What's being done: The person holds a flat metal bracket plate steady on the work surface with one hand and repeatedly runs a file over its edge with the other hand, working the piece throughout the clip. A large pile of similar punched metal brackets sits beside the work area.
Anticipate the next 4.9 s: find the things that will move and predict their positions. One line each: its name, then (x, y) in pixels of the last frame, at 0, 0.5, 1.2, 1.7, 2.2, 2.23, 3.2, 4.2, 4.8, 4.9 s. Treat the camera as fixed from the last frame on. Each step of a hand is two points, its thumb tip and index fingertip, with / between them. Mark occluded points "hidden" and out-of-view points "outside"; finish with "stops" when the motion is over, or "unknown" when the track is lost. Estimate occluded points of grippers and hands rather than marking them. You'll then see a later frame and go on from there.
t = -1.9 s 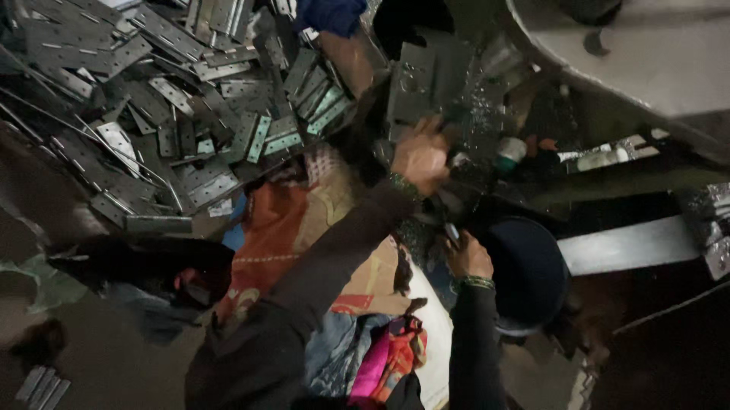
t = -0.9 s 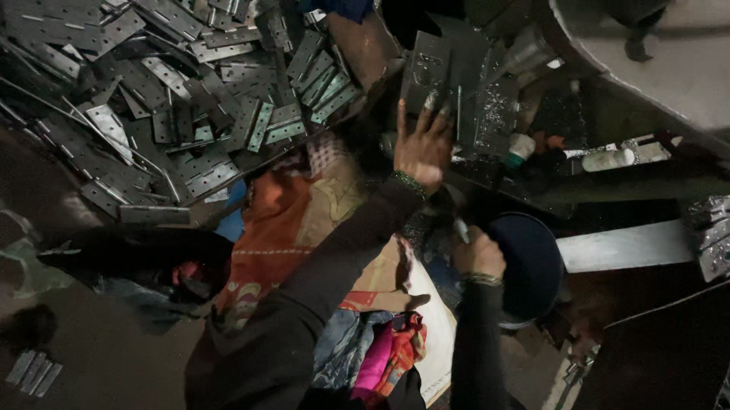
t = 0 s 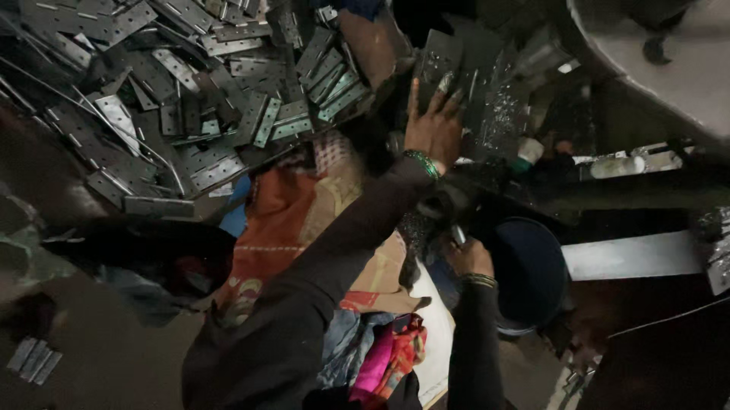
punched steel hinge plate: (467, 97) (468, 89) (469, 74) (399, 124) (209, 157) (209, 157) (245, 137) stops
folded punched steel hinge plate: (267, 122) (267, 122) (267, 122) (267, 122) (263, 120) (263, 120) (471, 115) (465, 115) stops
left hand: (453, 132)/(453, 122) (458, 120)/(459, 101) (453, 112)/(450, 107) (400, 148)/(411, 119) (259, 142)/(254, 115) (259, 142)/(254, 117) (458, 149)/(474, 129) (450, 150)/(459, 121) (453, 142)/(460, 115) (454, 140)/(461, 114)
right hand: (447, 245)/(458, 247) (439, 240)/(454, 247) (441, 240)/(455, 244) (445, 235)/(458, 234) (443, 237)/(451, 234) (443, 236)/(452, 234) (445, 242)/(460, 243) (460, 236)/(472, 234) (457, 247)/(468, 247) (455, 249)/(467, 249)

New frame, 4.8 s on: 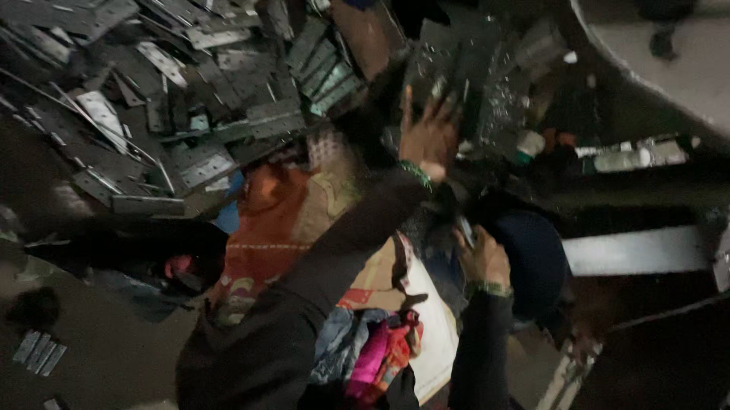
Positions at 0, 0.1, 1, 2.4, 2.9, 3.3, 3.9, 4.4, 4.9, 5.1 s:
metal crank handle: (464, 229) (461, 229) (447, 223) (457, 222) (450, 217) (450, 219) (446, 225) (462, 222) (467, 217) (455, 226)
folded punched steel hinge plate: (461, 102) (462, 102) (466, 86) (468, 81) (469, 129) (454, 110) (455, 89) (456, 86) (458, 99) (462, 95)
left hand: (451, 133)/(459, 105) (452, 132)/(459, 104) (462, 120)/(460, 92) (466, 129)/(461, 92) (460, 129)/(470, 111) (472, 149)/(471, 142) (454, 123)/(456, 100) (457, 130)/(462, 96) (464, 142)/(462, 100) (469, 140)/(461, 99)
right hand: (456, 241)/(467, 240) (455, 242)/(467, 242) (440, 234)/(454, 235) (451, 232)/(463, 223) (442, 227)/(454, 224) (442, 229)/(455, 228) (442, 235)/(454, 239) (455, 236)/(468, 227) (461, 227)/(476, 229) (448, 231)/(462, 233)

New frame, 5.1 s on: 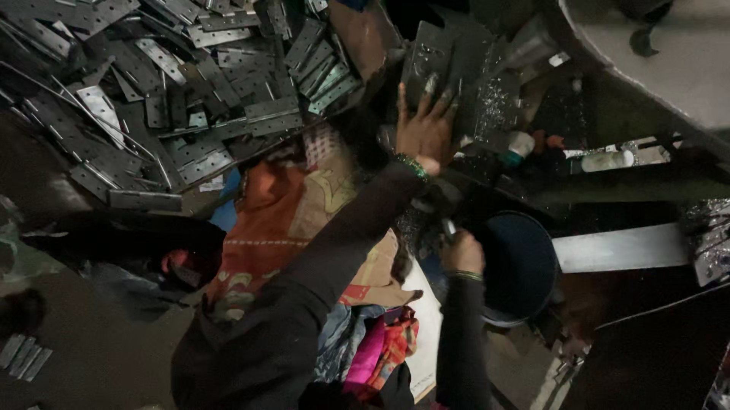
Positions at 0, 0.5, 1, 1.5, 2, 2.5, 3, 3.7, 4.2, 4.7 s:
folded punched steel hinge plate: (455, 98) (458, 88) (458, 81) (462, 75) (465, 77) (461, 76) stops
left hand: (461, 142)/(454, 102) (453, 119)/(454, 92) (446, 116)/(443, 108) (453, 115)/(455, 90) (452, 119)/(453, 97) (452, 115)/(453, 90) (447, 109)/(446, 96) (443, 114)/(444, 98) (445, 110)/(453, 92) (455, 115)/(444, 99)
right hand: (441, 232)/(455, 234) (444, 238)/(457, 239) (449, 236)/(461, 229) (444, 231)/(457, 230) (440, 232)/(453, 234) (434, 232)/(449, 240) (433, 230)/(447, 241) (429, 231)/(444, 243) (449, 224)/(468, 226) (431, 239)/(446, 245)

